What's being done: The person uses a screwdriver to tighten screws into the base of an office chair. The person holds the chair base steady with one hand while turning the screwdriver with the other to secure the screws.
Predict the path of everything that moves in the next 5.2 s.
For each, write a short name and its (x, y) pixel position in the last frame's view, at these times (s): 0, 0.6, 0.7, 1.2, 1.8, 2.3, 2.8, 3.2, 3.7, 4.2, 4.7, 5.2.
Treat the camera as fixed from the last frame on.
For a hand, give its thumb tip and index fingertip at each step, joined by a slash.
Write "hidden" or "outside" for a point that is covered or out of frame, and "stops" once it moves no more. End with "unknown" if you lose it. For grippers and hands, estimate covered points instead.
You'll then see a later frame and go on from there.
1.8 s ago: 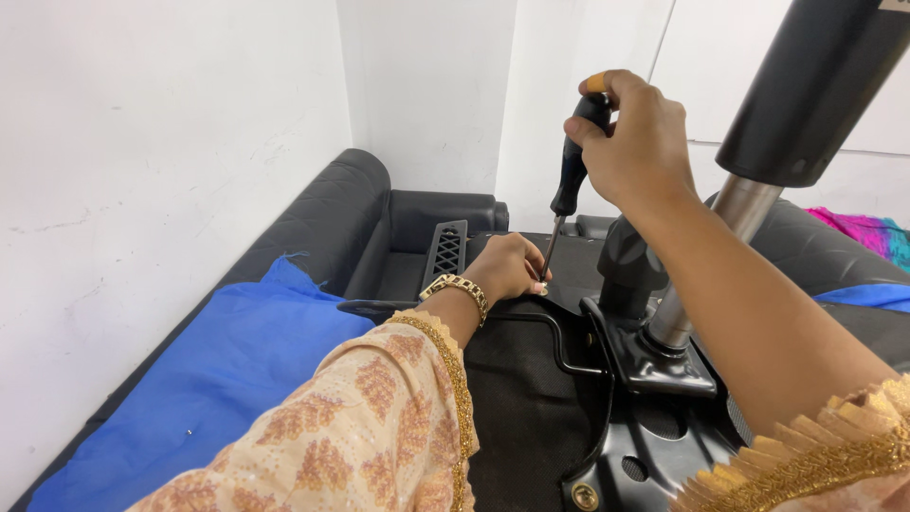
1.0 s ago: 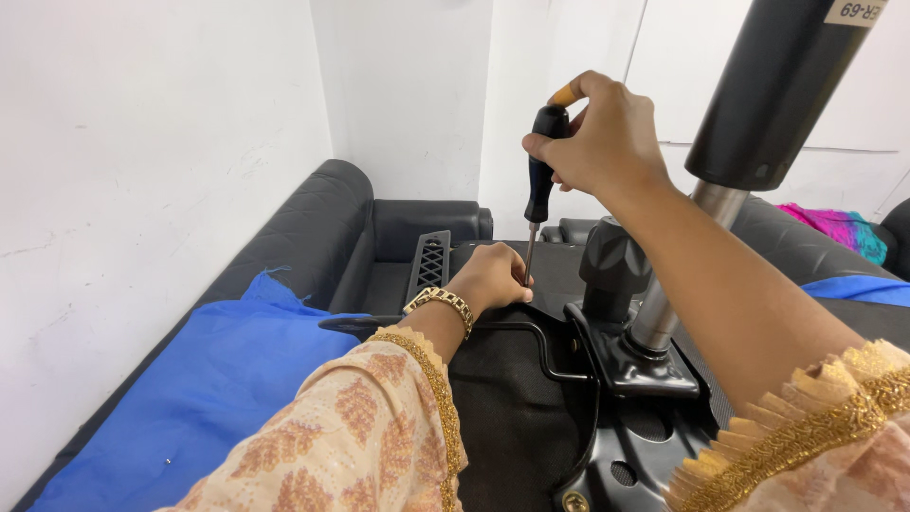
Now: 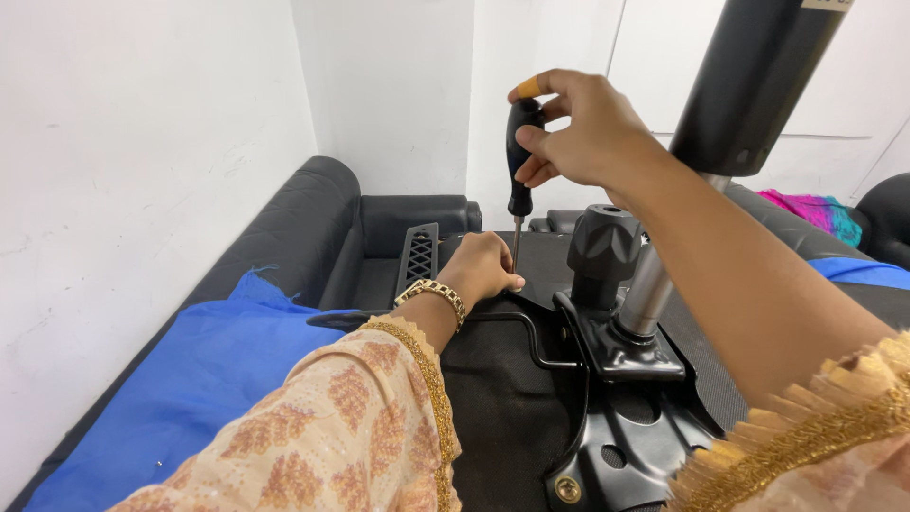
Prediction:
black-handled screwdriver: (520, 192) (527, 191) (528, 191) (523, 188) (525, 190) (530, 171) (626, 210) (657, 251) (542, 200) (529, 185) (528, 184) (523, 182)
left hand: (522, 288)/(506, 280) (520, 284)/(507, 277) (520, 284)/(506, 278) (529, 269)/(509, 273) (527, 269)/(511, 268) (518, 279)/(515, 274) (500, 287)/(490, 279) (505, 252)/(498, 269) (482, 274)/(499, 267) (495, 270)/(521, 269) (502, 274)/(524, 270) (499, 277)/(522, 268)
right hand: (524, 136)/(518, 100) (530, 136)/(532, 99) (530, 137)/(535, 102) (520, 131)/(533, 100) (522, 134)/(527, 97) (516, 134)/(531, 82) (581, 203)/(620, 138) (598, 232)/(645, 156) (525, 174)/(536, 104) (507, 143)/(530, 93) (509, 139)/(528, 98) (505, 136)/(522, 97)

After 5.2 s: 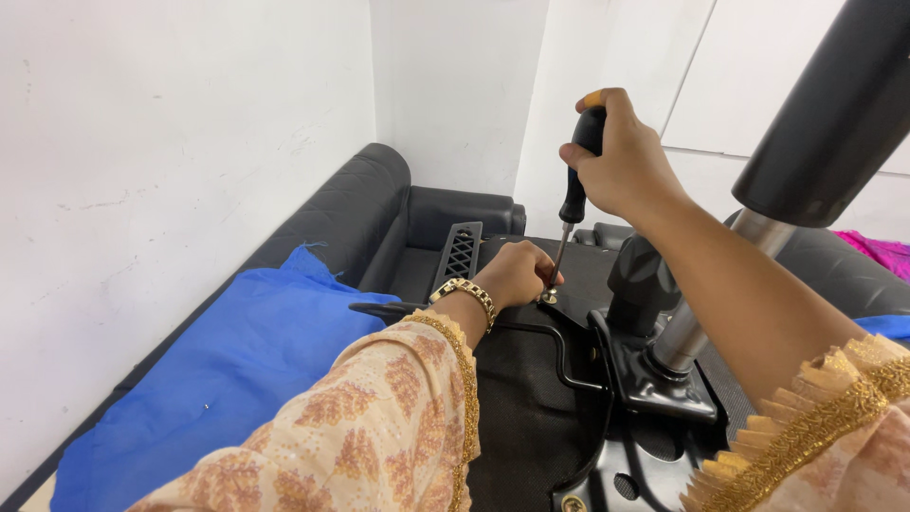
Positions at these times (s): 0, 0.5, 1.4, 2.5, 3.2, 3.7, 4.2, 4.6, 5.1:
black-handled screwdriver: (574, 198) (575, 192) (558, 209) (588, 205) (578, 201) (580, 199) (582, 203) (577, 208) (572, 206)
left hand: (534, 286)/(559, 281) (542, 285)/(556, 282) (570, 278)/(548, 290) (558, 303)/(542, 289) (556, 296)/(547, 290) (555, 294)/(549, 288) (557, 295)/(549, 290) (557, 300)/(553, 292) (547, 299)/(553, 280)
right hand: (564, 151)/(586, 114) (564, 147)/(579, 115) (527, 141)/(546, 140) (570, 142)/(606, 97) (579, 156)/(581, 105) (582, 152)/(591, 109) (584, 158)/(592, 117) (565, 160)/(603, 130) (568, 161)/(600, 131)

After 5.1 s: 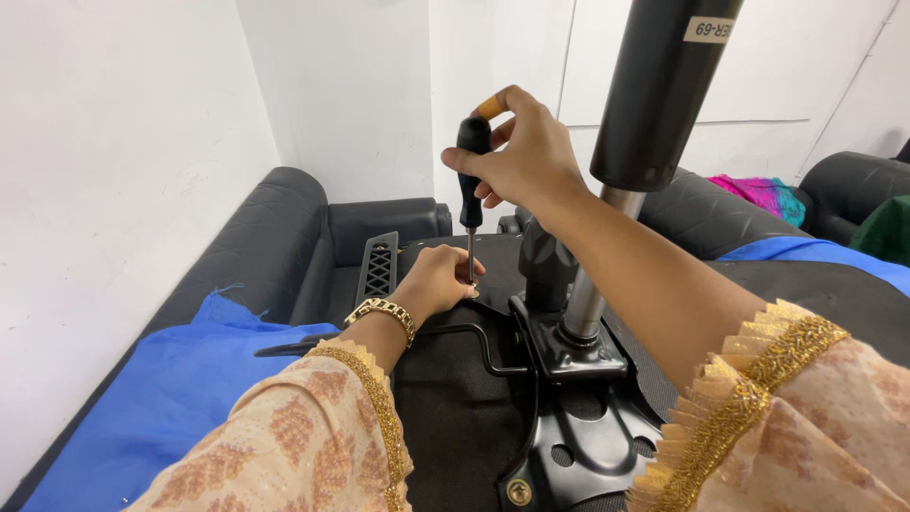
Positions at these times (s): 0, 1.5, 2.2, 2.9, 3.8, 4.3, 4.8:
black-handled screwdriver: (471, 202) (481, 199) (474, 204) (478, 190) (487, 211) (489, 205) (492, 201)
left hand: (476, 293)/(480, 274) (481, 290)/(475, 285) (480, 292)/(478, 277) (484, 290)/(476, 282) (491, 270)/(476, 269) stops
right hand: (455, 160)/(482, 125) (476, 148)/(475, 113) (461, 158)/(471, 118) (446, 198)/(472, 130) (472, 165)/(493, 128) (478, 149)/(496, 112) (482, 143)/(501, 109)

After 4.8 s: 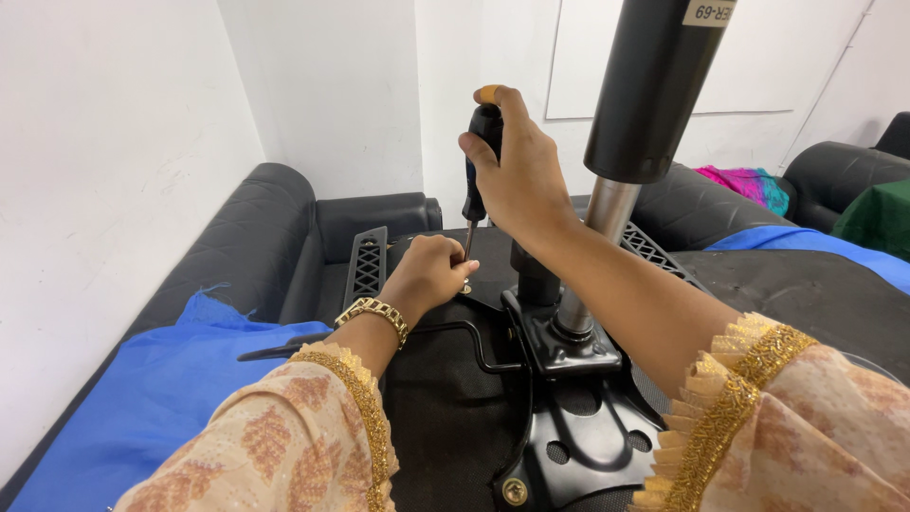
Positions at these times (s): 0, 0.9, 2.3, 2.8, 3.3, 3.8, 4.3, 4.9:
black-handled screwdriver: (475, 195) (471, 194) (467, 198) (465, 201) (467, 201) (461, 200) (472, 198) (487, 174)
left hand: (477, 265)/(460, 269) (474, 272)/(455, 276) (477, 293)/(463, 287) (479, 292)/(461, 290) (478, 291)/(459, 289) (471, 280)/(459, 283) (474, 281)/(461, 285) (466, 282)/(475, 274)
right hand: (462, 136)/(481, 101) (462, 137)/(468, 105) (455, 127)/(455, 107) (441, 142)/(450, 115) (447, 152)/(453, 112) (427, 153)/(458, 121) (461, 140)/(485, 104) (478, 119)/(511, 73)

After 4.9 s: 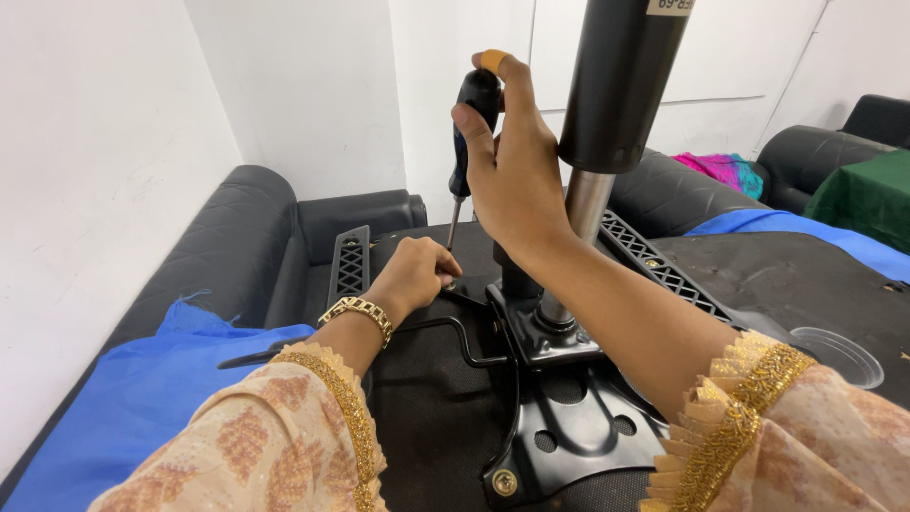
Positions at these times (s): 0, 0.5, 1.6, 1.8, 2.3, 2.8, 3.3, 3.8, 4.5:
black-handled screwdriver: (462, 168) (463, 173) (454, 194) (456, 194) (451, 192) (449, 189) (433, 192) stops
right hand: (450, 113)/(481, 66) (451, 116)/(479, 75) (446, 138)/(465, 106) (445, 136)/(467, 104) (441, 135)/(463, 101) (428, 127)/(454, 90) (406, 136)/(423, 107) (412, 143)/(438, 111) (413, 149)/(439, 92)

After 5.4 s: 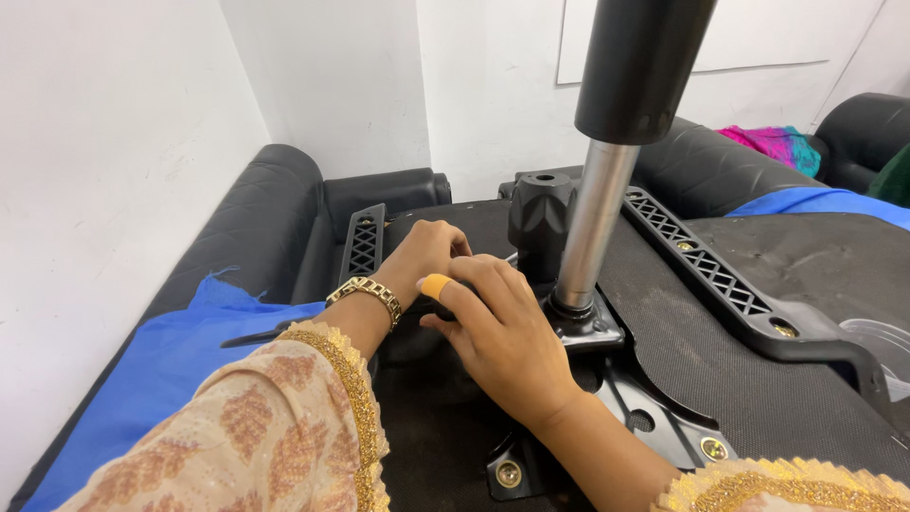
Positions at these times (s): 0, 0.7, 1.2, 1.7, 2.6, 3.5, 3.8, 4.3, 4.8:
black-handled screwdriver: (452, 307) (464, 302) (477, 289) (476, 288) (476, 289) (510, 272) stops
left hand: (464, 266)/(461, 259) (466, 259)/(457, 259) (463, 265)/(452, 266) (471, 261)/(470, 258) (482, 262)/(482, 244) (470, 238)/(463, 240) (465, 245)/(463, 251) (470, 250)/(470, 248) (470, 248)/(474, 248)
right hand: (430, 321)/(435, 282) (435, 320)/(442, 275) (444, 311)/(436, 283) (444, 310)/(435, 282) (461, 316)/(433, 282) (492, 266)/(491, 239) (494, 267)/(493, 245) (490, 272)/(489, 251) (492, 270)/(489, 253)

